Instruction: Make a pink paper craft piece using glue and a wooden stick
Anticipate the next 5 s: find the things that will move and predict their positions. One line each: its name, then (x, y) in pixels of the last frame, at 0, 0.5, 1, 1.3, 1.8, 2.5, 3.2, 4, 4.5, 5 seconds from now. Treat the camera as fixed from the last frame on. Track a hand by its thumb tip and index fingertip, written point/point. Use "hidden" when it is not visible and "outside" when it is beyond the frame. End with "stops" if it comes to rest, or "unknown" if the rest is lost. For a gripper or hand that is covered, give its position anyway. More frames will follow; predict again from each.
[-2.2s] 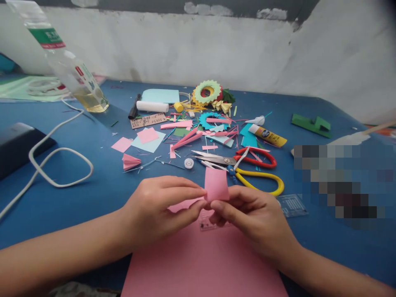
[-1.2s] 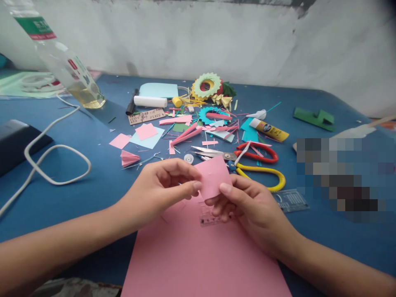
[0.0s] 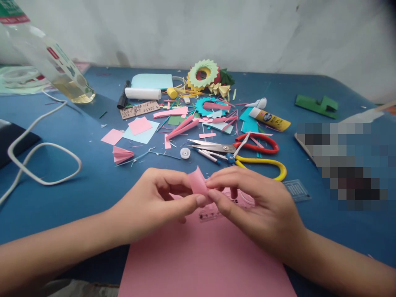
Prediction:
small pink paper square: (198, 183) (198, 191) (197, 188) (196, 183) (198, 189) (198, 190) (201, 192) (200, 188) (200, 190) (207, 191)
left hand: (206, 203)/(208, 208) (200, 203)/(197, 218) (197, 203)/(203, 210) (200, 197)/(202, 206) (200, 201)/(199, 208) (203, 202)/(201, 210) (205, 205)/(201, 216) (204, 203)/(206, 210) (203, 204)/(202, 216) (201, 204)/(203, 214)
right hand: (213, 191)/(206, 193) (210, 197)/(202, 206) (212, 196)/(202, 201) (215, 197)/(204, 198) (214, 196)/(207, 201) (213, 198)/(209, 204) (217, 200)/(214, 208) (216, 199)/(211, 202) (216, 199)/(211, 206) (228, 188)/(228, 198)

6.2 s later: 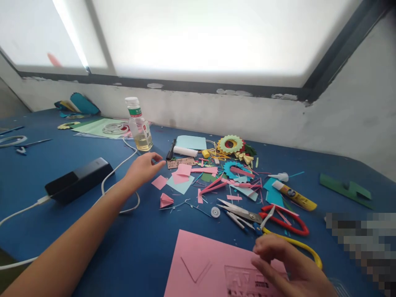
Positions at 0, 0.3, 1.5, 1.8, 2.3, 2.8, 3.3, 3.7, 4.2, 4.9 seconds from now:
white glue stick: (185, 152) (185, 152) (188, 147) (235, 209) (252, 262) (266, 278) (260, 273) (254, 266) (251, 260) (247, 258)
left hand: (165, 162)/(162, 161) (168, 167)/(164, 168) (199, 149)/(198, 143) (246, 228)/(247, 214) (262, 284)/(265, 267) outside/(285, 296) (281, 295)/(280, 274) (281, 290)/(272, 272) (276, 284)/(267, 265) (269, 286)/(258, 270)

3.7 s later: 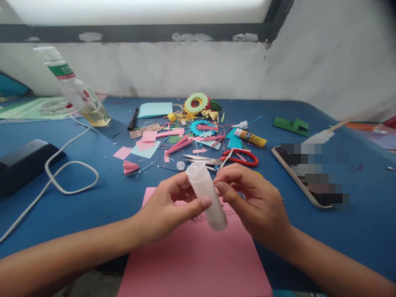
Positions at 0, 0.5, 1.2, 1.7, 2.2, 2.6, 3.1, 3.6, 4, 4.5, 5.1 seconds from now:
white glue stick: (207, 196) (205, 193) (204, 193) (198, 190) (200, 191) (203, 201) (199, 197) (197, 192) stops
left hand: (213, 200)/(212, 192) (211, 198)/(210, 189) (208, 201)/(203, 195) (191, 202)/(194, 190) (192, 201)/(201, 182) (193, 204)/(206, 185) (190, 202)/(203, 183) (190, 199)/(199, 180) (193, 204)/(199, 180) (194, 205)/(202, 181) (196, 201)/(203, 179)
right hand: (217, 183)/(216, 188) (214, 185)/(216, 189) (250, 155)/(242, 169) (237, 153)/(236, 137) (239, 180)/(232, 181) (245, 205)/(235, 216) (235, 207)/(227, 209) (236, 190)/(230, 200) (239, 190)/(238, 199) (233, 187)/(228, 192) (228, 187)/(222, 189)

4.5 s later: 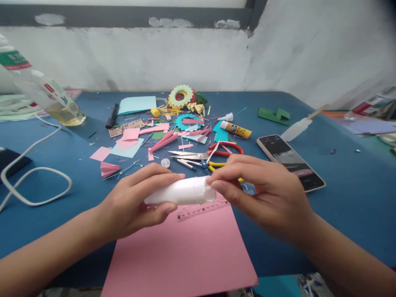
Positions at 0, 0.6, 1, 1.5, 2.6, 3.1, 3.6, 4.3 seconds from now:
white glue stick: (181, 191) (180, 189) (183, 189) (183, 190) (177, 184) (179, 180) (180, 180) (185, 184)
left hand: (173, 206)/(182, 179) (176, 201)/(183, 177) (178, 201)/(184, 179) (177, 198)/(182, 180) (174, 189)/(180, 178) (172, 190)/(178, 170) (170, 188)/(179, 167) (172, 193)/(181, 171)
right hand: (213, 183)/(208, 189) (208, 183)/(203, 186) (210, 183)/(207, 191) (212, 186)/(215, 195) (210, 183)/(207, 188) (214, 173)/(208, 179) (208, 182)/(202, 180) (217, 179)/(212, 188)

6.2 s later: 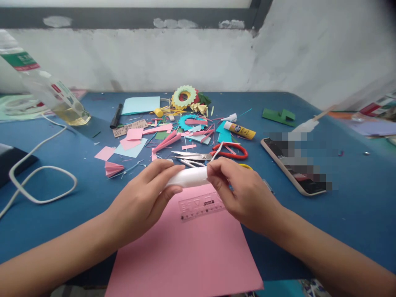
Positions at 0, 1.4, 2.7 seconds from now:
white glue stick: (184, 178) (187, 183) (189, 186)
left hand: (176, 186)/(184, 168) (176, 191)/(186, 171) (173, 196)/(187, 170)
right hand: (212, 175)/(208, 180) (219, 177)/(211, 185) (221, 183)/(212, 188)

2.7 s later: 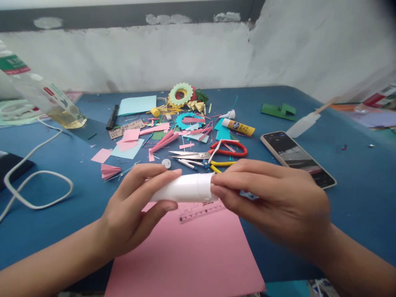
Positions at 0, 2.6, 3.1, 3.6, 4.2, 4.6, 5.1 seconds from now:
white glue stick: (184, 188) (170, 191) (173, 192) (147, 157) (126, 128) (57, 111) (84, 127)
left hand: (168, 198)/(181, 171) (161, 203)/(163, 170) (166, 205)/(175, 174) unknown
right hand: (216, 184)/(207, 190) (228, 178)/(225, 193) (227, 173)/(225, 170) (220, 181)/(216, 188) (251, 144)/(251, 161) (226, 136)/(226, 135) (221, 138)/(228, 138)

